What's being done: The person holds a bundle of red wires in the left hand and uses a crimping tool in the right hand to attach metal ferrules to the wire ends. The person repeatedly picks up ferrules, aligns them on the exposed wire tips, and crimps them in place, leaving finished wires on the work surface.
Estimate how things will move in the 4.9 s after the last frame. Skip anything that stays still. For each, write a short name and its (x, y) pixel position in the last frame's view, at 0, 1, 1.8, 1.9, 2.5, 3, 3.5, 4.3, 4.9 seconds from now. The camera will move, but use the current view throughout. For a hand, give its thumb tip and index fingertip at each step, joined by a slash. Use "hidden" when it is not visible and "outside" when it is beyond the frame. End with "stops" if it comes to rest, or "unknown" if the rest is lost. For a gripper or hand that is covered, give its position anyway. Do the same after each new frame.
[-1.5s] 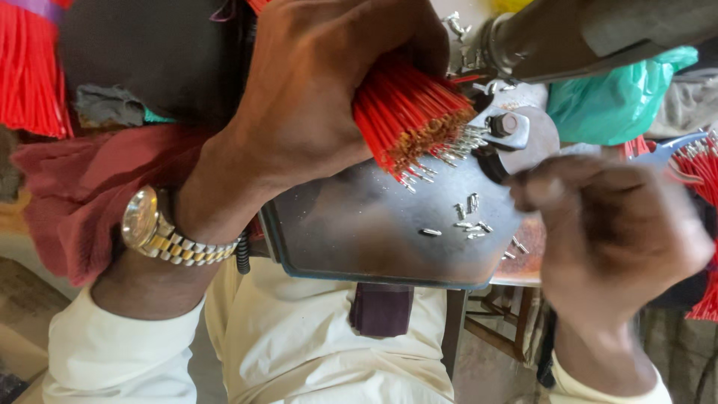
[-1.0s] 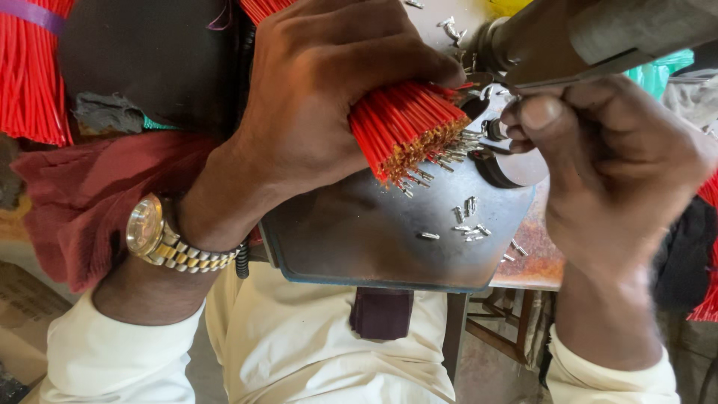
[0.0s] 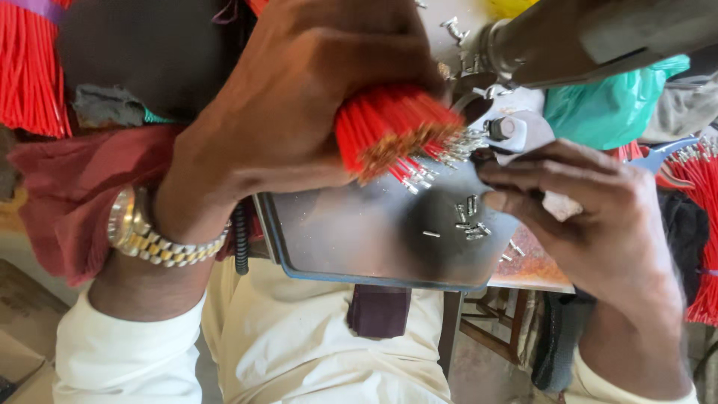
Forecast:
bundle of red wires: (381, 114) (390, 113) (380, 126) (371, 123) (390, 102) (398, 113) (376, 121) (394, 110) (409, 106)
small silver ferrule: (461, 212) (461, 212) (461, 212) (461, 212) (461, 212) (461, 212) (461, 212) (516, 110) hidden
small silver ferrule: hidden (468, 199) (468, 199) (468, 199) (526, 125) (486, 94) hidden hidden hidden
left hand: (415, 126)/(422, 87) (421, 108)/(427, 84) (422, 133)/(426, 94) (401, 149)/(396, 109) (424, 102)/(414, 74) (423, 108)/(437, 73) (417, 126)/(413, 96) (424, 105)/(427, 79) (423, 109)/(441, 68)
right hand: (494, 197)/(496, 175) (528, 107)/(528, 108) (518, 125)/(516, 131) (501, 176)/(509, 164) (527, 126)/(538, 117) (501, 100)/(506, 97) (490, 144)/(495, 154) (529, 112)/(537, 107) (509, 96)/(517, 119)

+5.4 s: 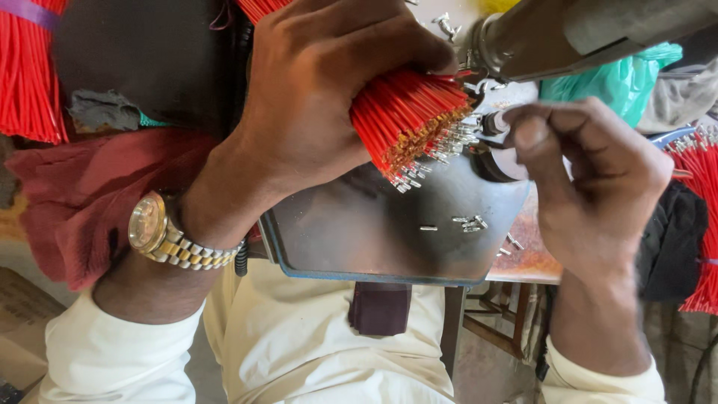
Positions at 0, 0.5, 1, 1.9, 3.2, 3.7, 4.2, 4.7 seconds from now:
small silver ferrule: hidden (457, 235) (457, 235) (457, 235) (463, 206) (509, 87) hidden hidden
left hand: (422, 99)/(420, 67) (413, 101)/(413, 73) (417, 107)/(409, 80) (415, 98)/(426, 69) (405, 93)/(415, 66) (415, 99)/(422, 76) (418, 104)/(433, 68) (407, 114)/(420, 77)
right hand: (526, 127)/(526, 130) (483, 227)/(476, 212) (473, 199)/(484, 219) (522, 96)/(526, 96) (484, 200)/(485, 184) (527, 95)/(524, 97) (501, 89)/(507, 101) (466, 239)/(473, 231)

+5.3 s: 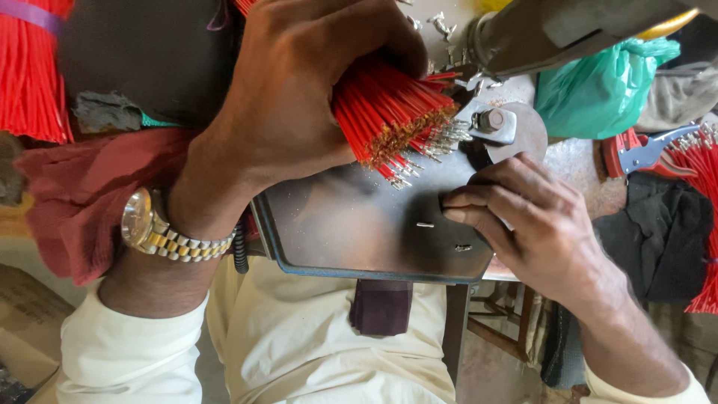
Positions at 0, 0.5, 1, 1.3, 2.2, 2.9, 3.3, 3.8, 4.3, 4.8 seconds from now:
bundle of red wires: (379, 97) (386, 110) (391, 103) (399, 101) (379, 99) (401, 102) (387, 101) (385, 94) (389, 107) (404, 98)
small silver ferrule: (425, 224) (425, 224) (425, 224) (425, 224) (425, 224) (425, 224) (426, 229) (465, 194) (480, 85) hidden
small silver ferrule: (444, 208) (495, 90) hidden hidden hidden hidden hidden hidden hidden hidden
small silver ferrule: (463, 248) (463, 248) (463, 248) (463, 248) (501, 89) hidden hidden hidden hidden hidden
left hand: (406, 96)/(396, 70) (415, 91)/(417, 72) (415, 98)/(427, 66) (414, 100)/(427, 65) (410, 97)/(399, 70) (423, 102)/(433, 63) (409, 112)/(419, 79) (418, 97)/(404, 72) (414, 99)/(424, 73) (415, 103)/(433, 59)
right hand: (460, 213)/(461, 199) (515, 108)/(518, 97) (495, 91)/(497, 95) (492, 88)/(504, 106) (518, 99)/(526, 84) (491, 75)/(501, 92) (452, 228)/(467, 226) (478, 177)/(491, 171) (506, 79)/(506, 84) (497, 81)/(502, 105)

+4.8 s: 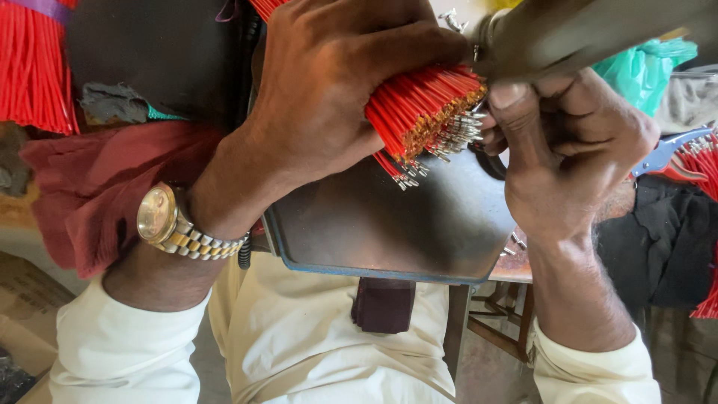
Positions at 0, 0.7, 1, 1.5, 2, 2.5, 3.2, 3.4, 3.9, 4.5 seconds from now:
bundle of red wires: (413, 97) (381, 96) (384, 101) (388, 102) (389, 101) (381, 95) (384, 85) (385, 83) (387, 86) (393, 86)
handful of silver ferrules: hidden hidden hidden hidden hidden hidden (488, 224) (482, 233) (459, 215) (465, 215)
left hand: (423, 101)/(443, 57) (422, 83)/(407, 62) (424, 89)/(403, 69) (431, 90)/(406, 68) (423, 86)/(406, 66) (420, 87)/(409, 62) (417, 74)/(402, 59) (415, 73)/(401, 58) (420, 73)/(402, 58) (421, 79)/(407, 61)
right hand: (507, 80)/(511, 105) outside outside outside outside (663, 3)/outside (476, 236)/(465, 212) (474, 241)/(458, 212) (479, 237)/(459, 202) (466, 184)/(464, 171)

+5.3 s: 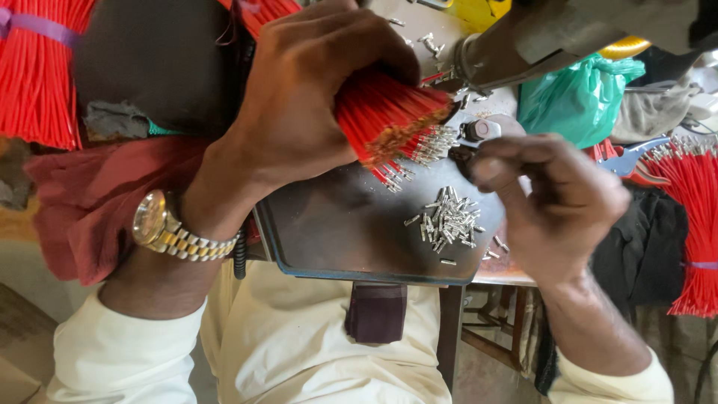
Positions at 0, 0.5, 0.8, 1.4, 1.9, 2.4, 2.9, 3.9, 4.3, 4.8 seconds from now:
bundle of red wires: (377, 103) (378, 114) (384, 114) (370, 121) (373, 99) (376, 115) (392, 110) (382, 114) (384, 114) (364, 117)
left hand: (401, 105)/(391, 78) (411, 102)/(415, 78) (404, 110)/(417, 75) (413, 129)/(397, 102) (391, 98)/(394, 81) (404, 107)/(414, 85) (411, 111)/(422, 79) (411, 108)/(408, 86) (406, 113)/(414, 86) (387, 125)/(398, 96)
right hand: (480, 152)/(486, 144) (475, 95)/(485, 106) (478, 101)/(481, 104) (453, 184)/(455, 153) (507, 140)/(521, 131) (476, 97)/(486, 104) (479, 97)/(486, 111) (503, 119)/(503, 113) (483, 106)/(491, 110) (453, 198)/(458, 178)

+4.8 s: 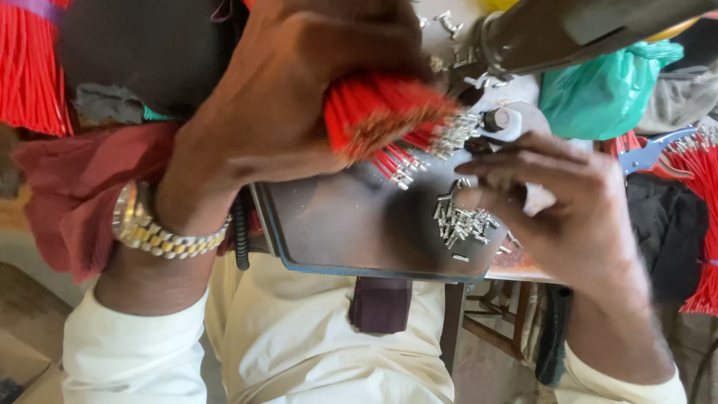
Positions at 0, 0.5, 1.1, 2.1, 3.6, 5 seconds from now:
bundle of red wires: (375, 103) (384, 91) (386, 104) (382, 88) (360, 106) (396, 97)
left hand: (399, 113)/(412, 81) (406, 86)/(413, 62) (413, 90)/(429, 69) (406, 90)/(421, 61) (381, 132)/(391, 104) (421, 91)/(434, 63)
right hand: (465, 190)/(471, 170) (444, 202)/(452, 181) (506, 77)/(512, 91) (419, 199)/(425, 181) (476, 190)/(468, 167) (497, 89)/(501, 98)

